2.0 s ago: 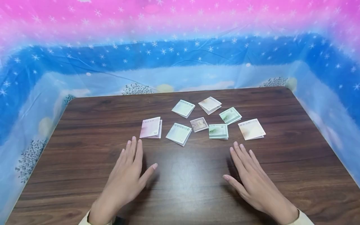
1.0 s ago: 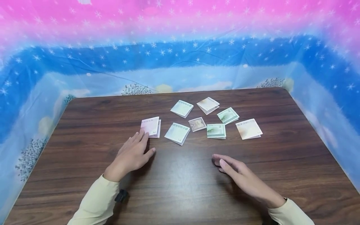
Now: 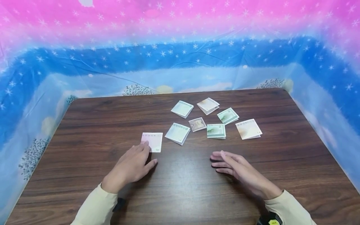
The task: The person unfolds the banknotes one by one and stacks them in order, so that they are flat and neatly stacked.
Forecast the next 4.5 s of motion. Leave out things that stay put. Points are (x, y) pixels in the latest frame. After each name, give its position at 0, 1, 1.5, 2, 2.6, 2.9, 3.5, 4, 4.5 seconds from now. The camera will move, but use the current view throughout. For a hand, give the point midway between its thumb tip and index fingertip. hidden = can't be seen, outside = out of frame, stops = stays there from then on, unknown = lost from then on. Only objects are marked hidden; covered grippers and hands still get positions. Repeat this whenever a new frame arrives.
pink 100 banknote: (152, 142) (166, 157) (180, 159) (189, 160) (190, 160) (191, 160) (192, 159) stops
left hand: (151, 151) (164, 169) (177, 172) (185, 174) (187, 174) (188, 173) (190, 167) (193, 159) (194, 155)
right hand: (212, 151) (206, 149) (206, 149) (206, 148) (205, 147) (205, 147) (204, 147) (199, 147) (197, 147)

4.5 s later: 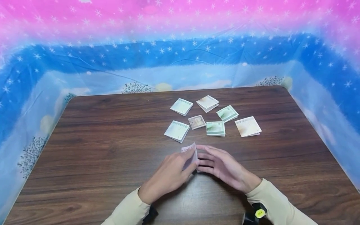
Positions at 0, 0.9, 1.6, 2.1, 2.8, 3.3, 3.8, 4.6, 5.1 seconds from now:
pink 100 banknote: (192, 155) (192, 159) (197, 154) (196, 154) (195, 155) (195, 155) (194, 159) (193, 164) (193, 164)
left hand: (193, 152) (192, 146) (190, 147) (179, 146) (171, 150) (170, 151) (170, 156) stops
right hand: (196, 145) (192, 148) (196, 149) (205, 148) (209, 150) (209, 152) (208, 155) (209, 161) (209, 159)

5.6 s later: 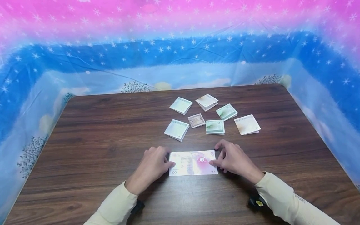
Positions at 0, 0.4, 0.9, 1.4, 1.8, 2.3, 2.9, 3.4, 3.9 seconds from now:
green 50 banknote: (177, 129) (177, 129) (177, 129) (179, 130) (180, 133) (179, 134) (180, 133) (183, 132) (183, 133)
left hand: (170, 158) (164, 145) (167, 135) (173, 137) (175, 141) (174, 145) (177, 140) (181, 131) (183, 125)
right hand: (208, 154) (207, 146) (200, 136) (196, 132) (192, 130) (188, 128) (186, 129) stops

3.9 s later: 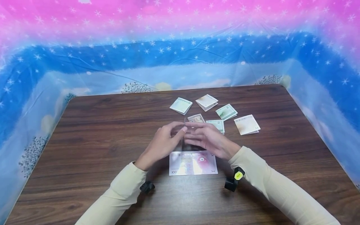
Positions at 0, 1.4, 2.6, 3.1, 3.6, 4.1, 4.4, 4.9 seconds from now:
green 50 banknote: (183, 133) (188, 140) (191, 144) (192, 144) (193, 147) (194, 156) (194, 160) (194, 162)
left hand: (183, 125) (179, 135) (170, 141) (170, 142) (170, 146) (172, 156) (172, 158) (171, 161)
right hand: (185, 129) (189, 137) (204, 141) (205, 141) (207, 144) (209, 152) (209, 156) (208, 158)

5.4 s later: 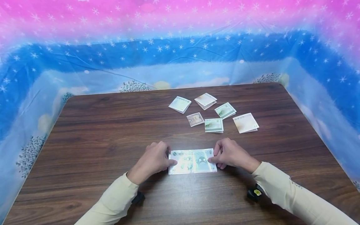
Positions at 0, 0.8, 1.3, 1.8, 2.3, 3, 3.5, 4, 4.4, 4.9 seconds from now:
green 50 banknote: (179, 104) (179, 104) (179, 104) (179, 104) (180, 105) (175, 114) (172, 124) (173, 132) (176, 135) (178, 135)
left hand: (171, 157) (174, 144) (171, 121) (176, 113) (179, 114) (173, 124) (170, 134) (171, 142) (174, 145) (177, 144)
right hand: (208, 157) (208, 153) (201, 143) (197, 132) (197, 132) (197, 131) (194, 130) (190, 130) stops

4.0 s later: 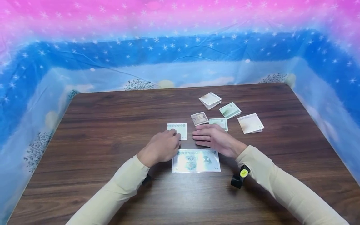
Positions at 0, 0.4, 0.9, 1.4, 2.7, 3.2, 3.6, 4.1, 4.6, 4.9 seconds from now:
green 50 banknote: (178, 131) (181, 134) (182, 134) (182, 135) (186, 133) (188, 133) (188, 134) (192, 137) (196, 140) (197, 144)
left hand: (175, 141) (178, 144) (181, 143) (182, 142) (186, 124) (186, 125) (183, 126) (175, 130) (172, 135) (173, 139)
right hand: (194, 130) (192, 128) (192, 128) (193, 127) (186, 127) (185, 128) (189, 129) (202, 133) (211, 137) (213, 140)

